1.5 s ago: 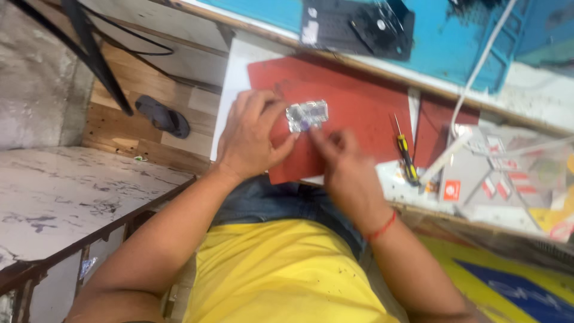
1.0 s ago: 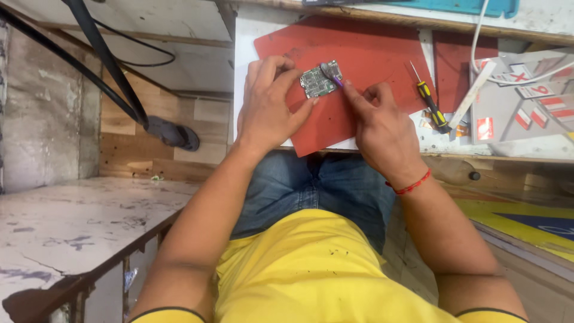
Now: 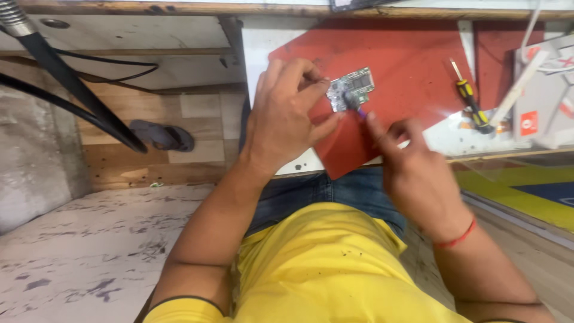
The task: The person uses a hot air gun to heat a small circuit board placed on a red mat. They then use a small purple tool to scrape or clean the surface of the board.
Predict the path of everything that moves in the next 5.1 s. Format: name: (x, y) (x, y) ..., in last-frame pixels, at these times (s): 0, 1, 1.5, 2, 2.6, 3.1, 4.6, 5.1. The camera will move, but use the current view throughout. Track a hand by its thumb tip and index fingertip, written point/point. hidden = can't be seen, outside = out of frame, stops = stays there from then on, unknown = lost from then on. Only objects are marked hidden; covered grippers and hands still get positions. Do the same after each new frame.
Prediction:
small green circuit board: (351, 90) (344, 84) (337, 92) (337, 98) (344, 72) (344, 83) (365, 72) (336, 86)
purple toothbrush: (367, 120) (382, 84) (407, 87) (390, 98) (386, 89) (353, 92) (492, 69) (492, 69)
black hot air gun with hose: (9, 13) (9, 13) (9, 13) (9, 13) (9, 13) (9, 13) (205, 186) (241, 101)
left hand: (334, 115)/(327, 83) (333, 108)/(323, 74) (333, 121)/(323, 86) (336, 120)/(325, 83) (332, 104)/(318, 77) (324, 115)/(316, 77) (253, 184)/(263, 159) (280, 89)/(293, 74)
right hand: (391, 139)/(364, 101) (390, 129)/(368, 90) (391, 142)/(374, 97) (393, 139)/(378, 89) (385, 123)/(363, 82) (379, 127)/(345, 87) (314, 177)/(312, 91) (370, 96)/(358, 64)

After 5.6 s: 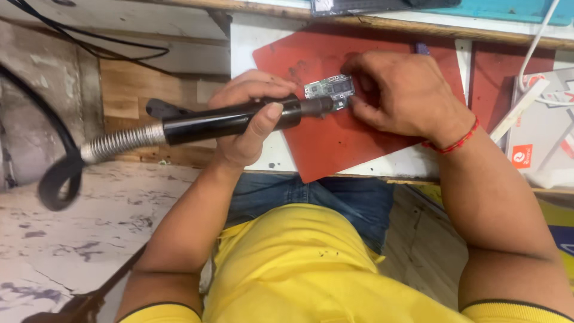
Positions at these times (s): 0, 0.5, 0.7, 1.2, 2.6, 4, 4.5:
small green circuit board: (329, 91) (328, 91) (329, 91) (329, 92) (336, 95) (339, 84) (339, 88)
black hot air gun with hose: (238, 120) (243, 128) (239, 131) (250, 141) (271, 152) (276, 148) (268, 139)
left hand: (276, 108)/(282, 92) (276, 117)/(274, 96) (281, 116)/(275, 97) (294, 122)/(290, 101) (306, 120)/(294, 100) (318, 133)/(304, 105) (314, 126)/(302, 100)
right hand: (354, 102)/(349, 75) (355, 93)/(348, 70) (355, 94)/(348, 71) (361, 95)/(352, 71) (366, 96)/(356, 70) (370, 90)/(362, 63) (372, 91)/(362, 68)

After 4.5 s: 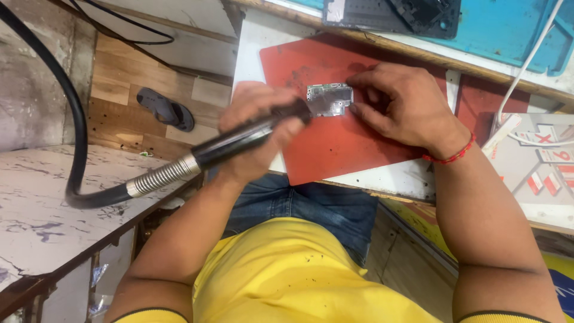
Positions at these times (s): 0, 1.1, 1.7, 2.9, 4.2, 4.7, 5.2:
left hand: (302, 129)/(293, 103) (301, 132)/(295, 112) (307, 138)/(301, 117) (298, 131)/(291, 107) (295, 125)/(286, 101) (299, 125)/(290, 100) (301, 132)/(292, 104)

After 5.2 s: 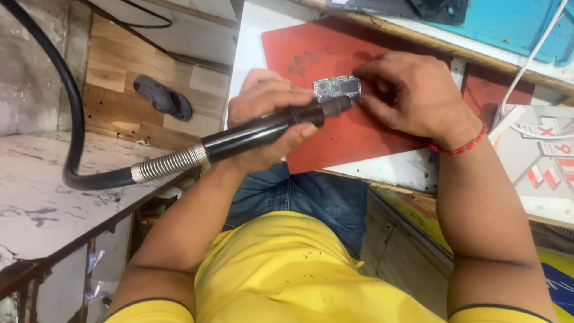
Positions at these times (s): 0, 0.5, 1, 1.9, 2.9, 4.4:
black hot air gun with hose: (267, 131) (266, 127) (260, 122) (267, 119) (270, 140) (256, 125)
left hand: (308, 121)/(301, 92) (312, 126)/(306, 99) (303, 111)/(293, 88) (307, 111)/(295, 84) (315, 138)/(303, 106) (298, 112)/(283, 87)

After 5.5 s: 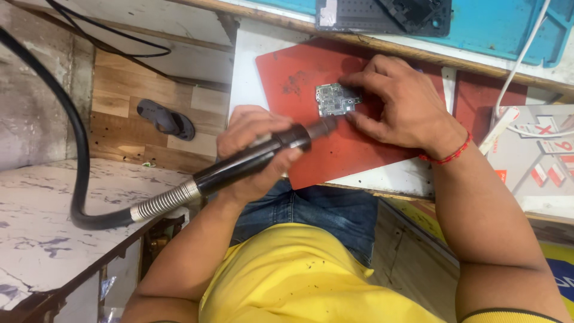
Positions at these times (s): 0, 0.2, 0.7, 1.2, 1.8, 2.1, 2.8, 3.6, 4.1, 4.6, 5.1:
small green circuit board: (337, 100) (333, 108) (329, 110) (325, 113) (326, 117) (325, 112) (333, 114) (334, 104) (334, 106) (332, 106) (336, 109)
black hot air gun with hose: (256, 160) (256, 159) (244, 155) (257, 157) (254, 157) (244, 146) (251, 145) (263, 150) (271, 153) stops
left hand: (294, 147)/(282, 124) (299, 153)/(289, 130) (290, 152)/(278, 126) (302, 153)/(288, 125) (298, 144)/(282, 115) (281, 131)/(267, 110) (286, 126)/(272, 106) (307, 146)/(292, 117) (311, 150)/(296, 122) (313, 151)/(299, 120) (311, 155)/(298, 128)
right hand: (356, 117)/(346, 82) (354, 124)/(342, 94) (353, 116)/(346, 92) (355, 117)/(348, 94) (352, 116)/(346, 94) (354, 114)/(346, 94) (360, 115)/(351, 91) (360, 108)/(355, 85) (362, 110)/(354, 86) (359, 110)/(350, 87) (361, 118)/(353, 93)

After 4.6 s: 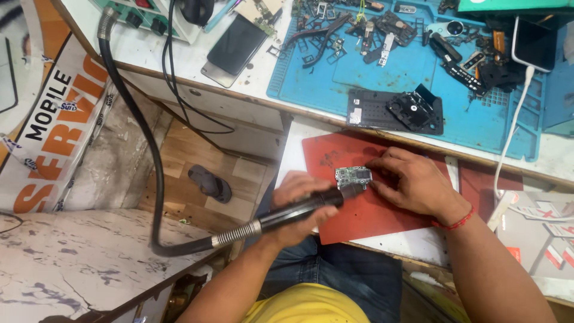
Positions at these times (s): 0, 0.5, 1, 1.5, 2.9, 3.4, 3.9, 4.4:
black hot air gun with hose: (302, 209) (300, 208) (284, 201) (274, 187) (279, 189) (285, 193) stops
left hand: (336, 210)/(327, 185) (334, 213)/(326, 191) (313, 193)/(310, 177) (298, 179)/(292, 165) (313, 188)/(304, 170) (315, 189)/(308, 172) (318, 190)/(308, 173) (319, 194)/(309, 175)

